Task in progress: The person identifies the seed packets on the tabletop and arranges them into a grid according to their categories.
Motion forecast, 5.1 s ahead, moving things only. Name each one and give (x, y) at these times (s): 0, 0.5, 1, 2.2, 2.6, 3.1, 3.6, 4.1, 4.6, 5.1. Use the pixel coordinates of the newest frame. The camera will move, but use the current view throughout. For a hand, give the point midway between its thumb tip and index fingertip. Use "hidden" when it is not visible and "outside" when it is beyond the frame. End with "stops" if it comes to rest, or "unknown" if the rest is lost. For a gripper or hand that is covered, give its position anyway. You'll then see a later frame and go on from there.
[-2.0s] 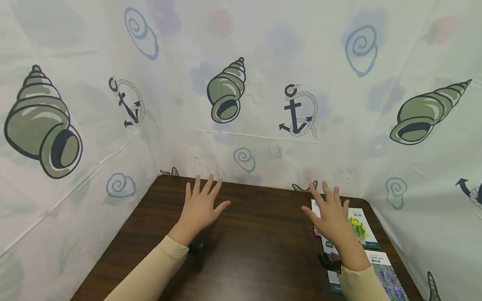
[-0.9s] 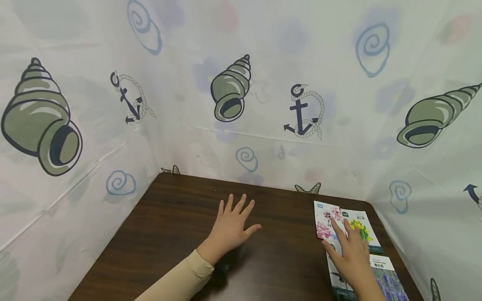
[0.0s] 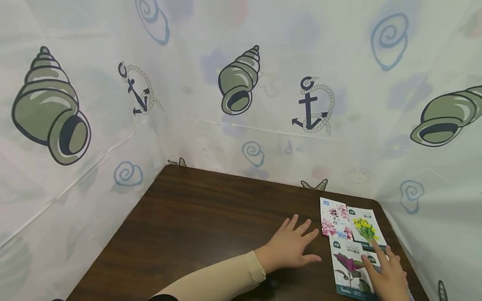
magenta calla lily seed packet: (350, 268) (350, 268) (350, 269) (324, 267) (303, 260) (274, 239) (252, 222) (241, 213) (240, 204) (242, 199)
left hand: (314, 243) (342, 270) (343, 282) (328, 277) (309, 269) (278, 241) (256, 222) (246, 210) (245, 203) (245, 197)
right hand: (362, 247) (365, 263) (364, 260) stops

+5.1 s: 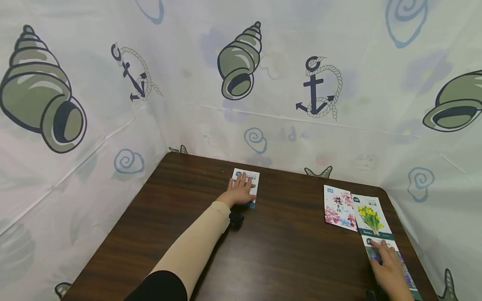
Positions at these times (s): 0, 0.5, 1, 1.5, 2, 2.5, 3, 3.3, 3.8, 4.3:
lavender seed packet: (389, 267) (387, 265) (386, 266) (385, 263) (383, 262) (376, 261) (369, 262) (365, 262) (352, 261) (338, 257)
right hand: (366, 249) (364, 248) (365, 249) (365, 250) (364, 252) (359, 254) (354, 255) (349, 255) (334, 254) (319, 252)

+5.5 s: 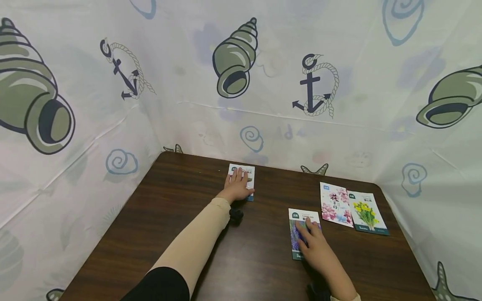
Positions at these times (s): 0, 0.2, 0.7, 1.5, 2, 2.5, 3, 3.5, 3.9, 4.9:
lavender seed packet: (307, 234) (304, 229) (296, 217) (284, 200) (280, 194) (279, 191) (278, 190) stops
right hand: (291, 231) (288, 226) (282, 214) (271, 197) (269, 192) (267, 190) (267, 189) (266, 187) (264, 189) (271, 189)

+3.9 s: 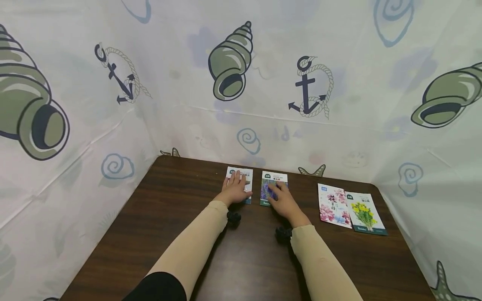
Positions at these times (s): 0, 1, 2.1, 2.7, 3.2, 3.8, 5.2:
pink blossom seed packet: (334, 206) (334, 206) (334, 206) (333, 206) (333, 206) (330, 206) (323, 212)
right hand: (262, 191) (269, 191) (314, 197) (317, 201) (316, 201) (314, 202) (307, 209)

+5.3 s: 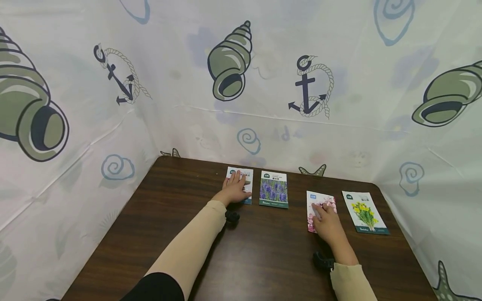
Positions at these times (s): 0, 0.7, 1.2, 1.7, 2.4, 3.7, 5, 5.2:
pink blossom seed packet: (322, 213) (316, 220) (310, 227) (299, 234) (274, 238) (244, 232) (239, 231) (239, 230)
right hand: (307, 210) (300, 218) (295, 225) (284, 233) (259, 238) (239, 232) (234, 229) (234, 229)

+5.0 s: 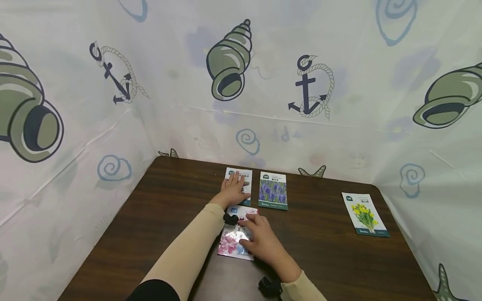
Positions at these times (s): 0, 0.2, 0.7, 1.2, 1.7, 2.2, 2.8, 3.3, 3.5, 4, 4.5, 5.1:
right hand: (233, 231) (233, 231) (235, 229) (243, 224) (266, 219) (292, 215) (324, 206) (343, 206) (347, 208) (346, 209) (345, 210) (342, 212)

